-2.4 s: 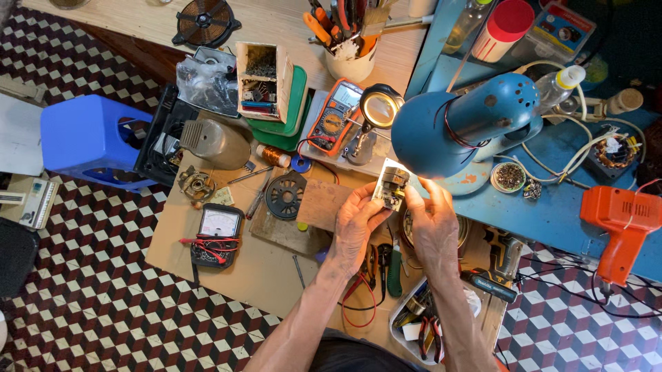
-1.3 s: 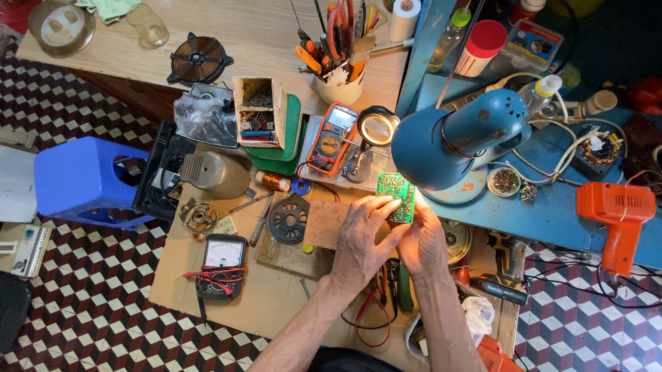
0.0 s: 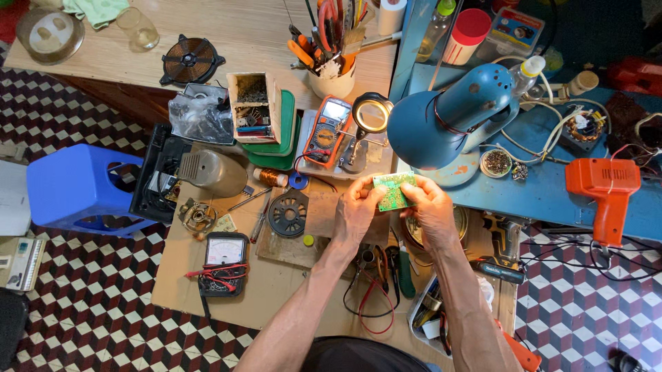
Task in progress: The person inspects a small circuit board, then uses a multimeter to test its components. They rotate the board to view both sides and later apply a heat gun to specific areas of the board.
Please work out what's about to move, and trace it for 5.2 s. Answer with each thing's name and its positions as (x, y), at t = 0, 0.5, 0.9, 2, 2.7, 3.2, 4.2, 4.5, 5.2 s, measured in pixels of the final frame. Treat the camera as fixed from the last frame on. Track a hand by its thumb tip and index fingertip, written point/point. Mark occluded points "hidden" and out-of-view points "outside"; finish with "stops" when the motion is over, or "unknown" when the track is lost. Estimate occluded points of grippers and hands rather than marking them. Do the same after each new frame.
right hand: (407, 184)/(401, 177) (405, 184)/(403, 178) (407, 184)/(404, 177) (414, 185)/(406, 179) (413, 189)/(406, 183) (412, 191)/(406, 184) (411, 193)/(405, 186) (410, 197)/(406, 188) (407, 210)/(406, 196)

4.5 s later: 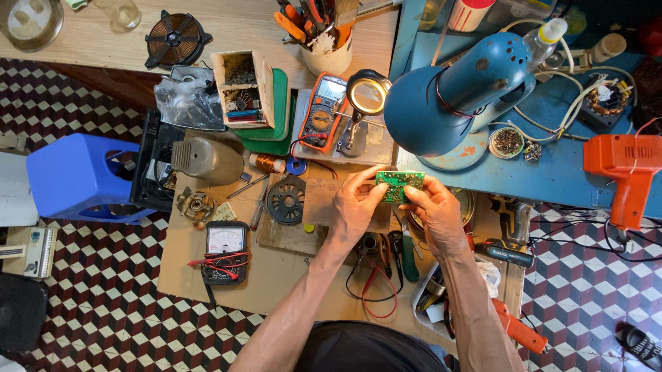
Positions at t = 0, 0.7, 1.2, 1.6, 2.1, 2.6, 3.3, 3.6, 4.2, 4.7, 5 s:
left hand: (383, 186)/(383, 166) (380, 190)/(381, 175) (383, 189)/(384, 174) (385, 190)/(384, 174) (383, 188)/(384, 175) (383, 192)/(379, 175) (382, 199)/(382, 181) (383, 201)/(383, 183) (381, 195)/(382, 182) (393, 205)/(382, 180) (391, 205)/(381, 178)
right hand: (411, 189)/(407, 178) (408, 203)/(407, 188) (406, 199)/(406, 188) (407, 202)/(407, 191) (408, 205)/(407, 193) (386, 217)/(388, 198) (399, 215)/(409, 192) (407, 204)/(405, 191) (402, 210)/(406, 192) (401, 205)/(406, 186) (402, 204)/(406, 190)

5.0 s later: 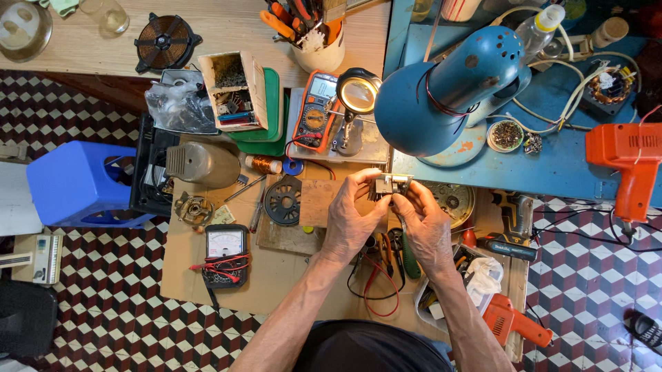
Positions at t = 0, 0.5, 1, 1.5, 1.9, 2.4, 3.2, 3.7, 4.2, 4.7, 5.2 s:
left hand: (387, 199)/(375, 172) (386, 196)/(373, 172) (381, 190)/(380, 185) (375, 185)/(376, 179) (370, 184)/(377, 179) (374, 187)/(374, 174) (378, 191)/(372, 173) (376, 188)/(371, 171) stops

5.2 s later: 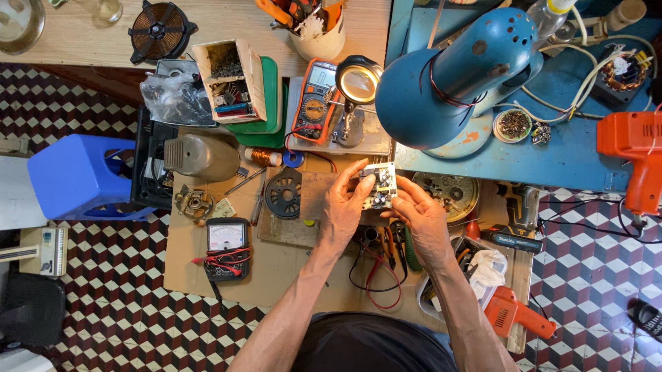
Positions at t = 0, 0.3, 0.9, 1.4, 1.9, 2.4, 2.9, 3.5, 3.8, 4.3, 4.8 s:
small green circuit board: (379, 186) (380, 188) (387, 192) (401, 194) (401, 190) (410, 193) (408, 189) (408, 191) (408, 198) (417, 201) (393, 216)
left hand: (371, 179)/(369, 161) (367, 178)/(367, 170) (363, 181)/(367, 184) (382, 198)/(366, 193) (384, 201)/(371, 182) (394, 213)/(384, 191) (388, 200)/(383, 181) (389, 203)/(384, 184) (382, 212)/(380, 195) (369, 191)/(371, 176) (377, 207)/(388, 201)
right hand: (395, 197)/(389, 175) (395, 195)/(394, 172) (369, 217)/(404, 174) (399, 205)/(418, 169) (417, 198)/(409, 164) (430, 200)/(413, 174) (431, 194)/(417, 178) (432, 191)/(409, 169) (441, 186)/(403, 172) (449, 185)/(404, 177) (392, 240)/(414, 182)

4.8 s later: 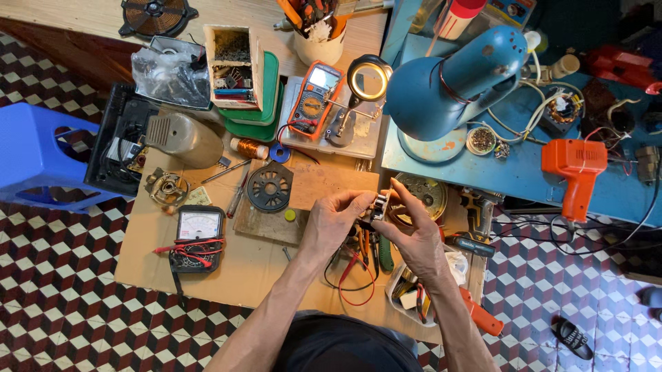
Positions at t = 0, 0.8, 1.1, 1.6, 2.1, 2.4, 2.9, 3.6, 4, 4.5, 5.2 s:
small green circuit board: (379, 207) (385, 241) (380, 236) (346, 194) (314, 189) (317, 191) (305, 195) (323, 191) stops
orange soldering gun: (475, 312) (475, 312) (475, 312) (475, 312) (475, 312) (475, 312) (475, 312) (475, 312) (470, 307) (519, 317) (379, 212)
left hand: (370, 195)/(374, 195) (363, 229)/(371, 232) (356, 220)/(366, 222) (330, 182)/(337, 184) (301, 173)/(305, 179) (304, 175)/(311, 180) (297, 178)/(295, 186) (312, 174)/(312, 181) (320, 171)/(319, 179) (316, 173)/(318, 181) (311, 177)/(316, 182)
right hand: (376, 227)/(396, 182) (371, 268)/(387, 216) (371, 265)/(399, 217) (378, 282)/(394, 266) (457, 318)/(468, 314) (505, 274)/(518, 272) (542, 211)/(576, 211) (449, 332)/(459, 312) (451, 339)/(456, 316) (460, 329)/(480, 323) (345, 247)/(350, 243)

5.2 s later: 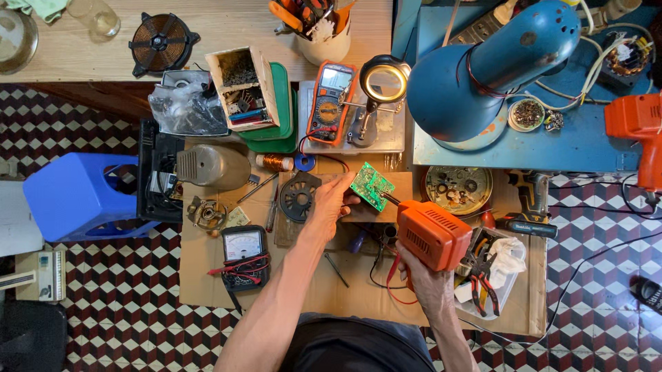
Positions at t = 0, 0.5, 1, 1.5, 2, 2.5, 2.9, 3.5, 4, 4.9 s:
small green circuit board: (371, 186) (387, 188) (393, 187) (394, 186) (405, 195) (399, 195) (387, 197) (387, 198) (396, 199) (393, 199)
orange soldering gun: (432, 236) (479, 257) (486, 258) (494, 256) (504, 259) (495, 244) (478, 238) (486, 243) (494, 249) (461, 242)
left hand: (351, 175)/(358, 177) (381, 196)/(382, 179) (390, 198)/(390, 178) (394, 195)/(393, 178) (401, 187)/(401, 177) (404, 189)/(402, 182) (395, 199)/(392, 184) (391, 205)/(393, 188) (395, 209)/(385, 193) (391, 201)/(385, 194)
right hand: (400, 246)/(405, 240) (438, 265)/(438, 262) (441, 270)/(439, 268) (448, 270)/(447, 266) (453, 268)/(451, 262) (445, 258)/(446, 255) (435, 256)/(434, 255) (441, 258)/(439, 253) (444, 264)/(441, 261) (430, 257)/(431, 254)

